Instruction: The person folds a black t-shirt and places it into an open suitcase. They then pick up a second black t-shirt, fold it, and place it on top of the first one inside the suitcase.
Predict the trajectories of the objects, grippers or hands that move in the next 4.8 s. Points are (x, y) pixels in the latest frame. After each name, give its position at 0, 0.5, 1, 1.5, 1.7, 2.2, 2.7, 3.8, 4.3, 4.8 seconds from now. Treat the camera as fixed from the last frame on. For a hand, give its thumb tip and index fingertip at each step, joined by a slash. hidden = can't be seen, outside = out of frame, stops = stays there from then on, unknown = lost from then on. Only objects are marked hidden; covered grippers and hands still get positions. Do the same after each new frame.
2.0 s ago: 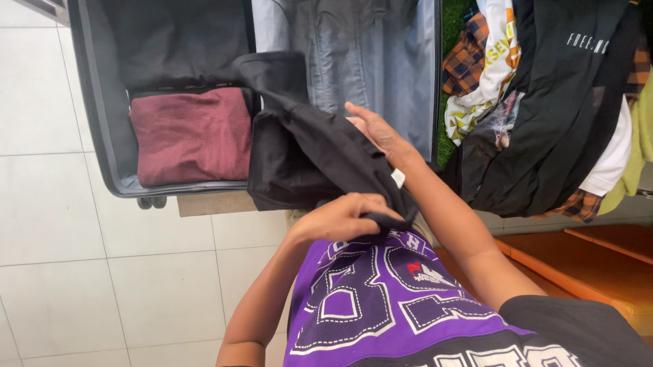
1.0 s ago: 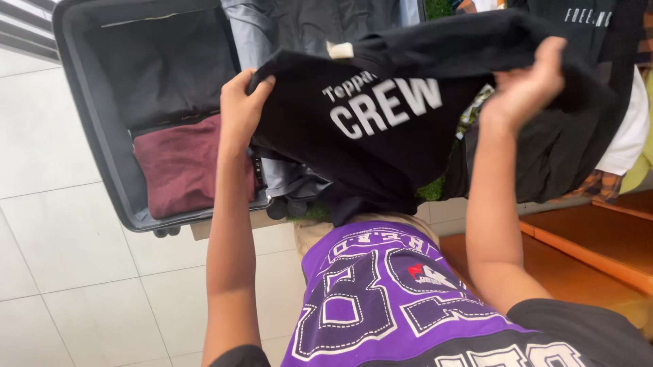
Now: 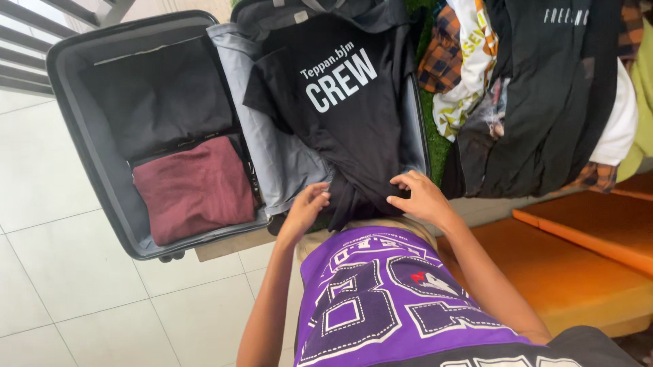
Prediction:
black t-shirt with white CREW print: (352, 117) (357, 112) (352, 115) (350, 116) (348, 117) (349, 121) (348, 121) (347, 123) (344, 119) (338, 114)
left hand: (326, 195)/(328, 186) (340, 210)/(342, 202) (340, 189)/(347, 193) (328, 185)/(330, 180) (346, 198)/(341, 188) (341, 188)/(343, 186) (334, 186)/(330, 184) (286, 157)/(276, 148) (261, 84)/(240, 80) (141, 48)/(138, 56)
right hand: (391, 200)/(393, 184) (397, 196)/(406, 192) (341, 209)/(341, 205) (376, 185)/(373, 175) (361, 187)/(355, 181) (369, 181)/(352, 180) (363, 183)/(352, 175) (431, 166)/(440, 154) (411, 133)/(428, 111) (415, 134)/(429, 115)

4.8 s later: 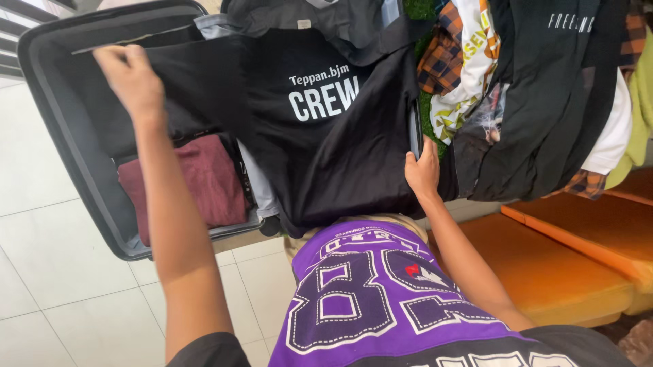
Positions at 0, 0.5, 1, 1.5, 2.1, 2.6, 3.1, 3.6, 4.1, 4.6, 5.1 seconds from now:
black t-shirt with white CREW print: (335, 131) (310, 119) (310, 113) (315, 111) (312, 105) (315, 109) (319, 125) (323, 130) (326, 130) (328, 134) (330, 136)
left hand: (134, 49)/(130, 56) (167, 86)/(152, 87) (133, 60)/(141, 66) (118, 47)/(118, 55) (249, 172)/(245, 169) (287, 200)/(281, 197) (263, 194)/(264, 190) (274, 192)/(259, 187) (250, 200)/(249, 195) (268, 201)/(252, 197) (268, 195)/(261, 196)
right hand: (410, 154)/(425, 136) (415, 94)/(428, 69) (423, 29)/(424, 26) outside (422, 154)/(416, 156) (406, 169)/(408, 176) (431, 172)/(409, 163) (410, 178)/(403, 168) (432, 173)/(430, 175) stops

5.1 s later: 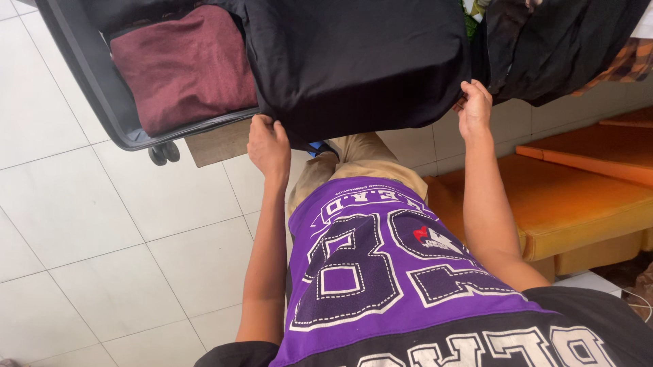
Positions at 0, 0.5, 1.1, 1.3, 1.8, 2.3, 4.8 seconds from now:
black t-shirt with white CREW print: (347, 33) (345, 33) (339, 27) (334, 29) (334, 29) outside outside
left hand: (278, 122)/(270, 123) (272, 115)/(266, 113) (249, 147)/(250, 132) (243, 138)/(239, 121) (307, 43)/(308, 21) outside outside
right hand: (464, 82)/(462, 85) (464, 82)/(463, 84) (463, 83)/(461, 84) (465, 79)/(459, 76) outside/(439, 19) outside unknown

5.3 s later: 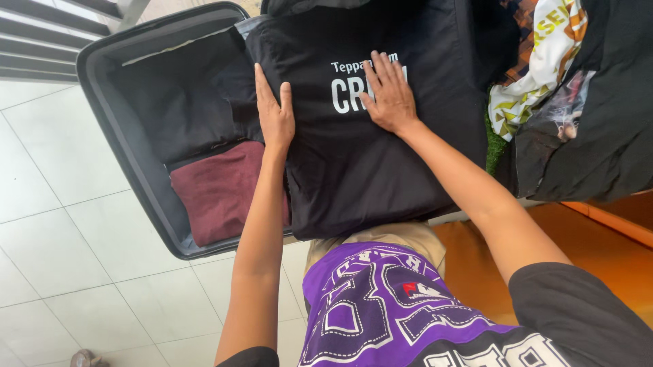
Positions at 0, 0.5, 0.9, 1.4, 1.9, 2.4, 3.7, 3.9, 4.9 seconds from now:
black t-shirt with white CREW print: (369, 126) (370, 146) (378, 151) (382, 249) (385, 290) (399, 320) (344, 260) (329, 262) (329, 262)
left hand: (283, 85)/(257, 66) (224, 109)/(199, 96) (212, 88)/(204, 92) (334, 195)/(312, 168) (327, 218)/(297, 195) (362, 241)/(350, 215) (250, 225)/(250, 225) (246, 229)/(246, 228) (297, 224)/(276, 207)
right hand: (362, 93)/(369, 60) (396, 75)/(412, 46) (390, 131)/(403, 101) (350, 217)/(350, 189) (428, 212)/(436, 193) (366, 244)/(365, 223) (449, 199)/(453, 195) (445, 193)/(452, 189) (403, 194)/(409, 176)

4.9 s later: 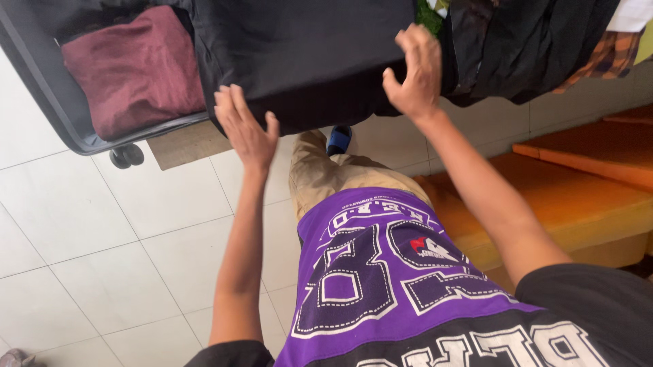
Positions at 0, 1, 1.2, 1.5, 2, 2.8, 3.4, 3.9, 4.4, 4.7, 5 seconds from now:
black t-shirt with white CREW print: (306, 31) (306, 31) (306, 31) (306, 31) (306, 31) outside outside outside outside outside outside
left hand: (272, 115)/(246, 87) (303, 131)/(303, 124) (294, 121)/(291, 112) (304, 113)/(303, 99) (354, 71)/(354, 58) outside outside outside outside outside outside
right hand: (387, 74)/(392, 46) (341, 111)/(335, 111) (369, 98)/(361, 97) (434, 72)/(426, 69) (475, 41)/(470, 36) outside outside outside outside outside outside

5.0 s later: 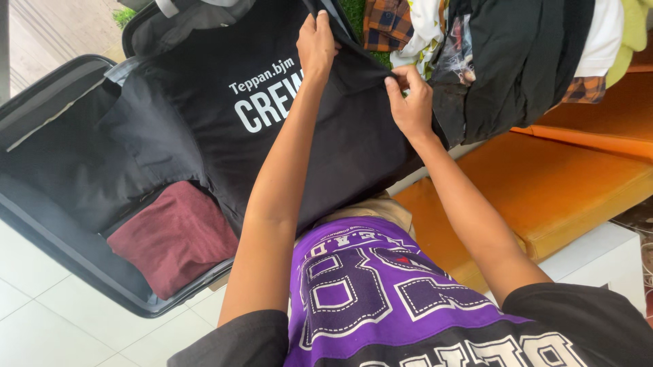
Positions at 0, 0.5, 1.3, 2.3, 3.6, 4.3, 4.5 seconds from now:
black t-shirt with white CREW print: (273, 137) (264, 140) (290, 165) (286, 160) (272, 181) (295, 113) (295, 97)
left hand: (321, 12)/(329, 23) (317, 21)/(323, 25) (280, 69)/(266, 67) (290, 80)/(281, 76) (343, 176)/(341, 176) (313, 29)/outside (310, 14)/outside
right hand: (387, 82)/(391, 79) (416, 164)/(410, 156) (380, 212)/(388, 205) (377, 213)/(385, 216) (375, 204)/(375, 199) (388, 166)/(386, 154) (383, 163)/(383, 156)

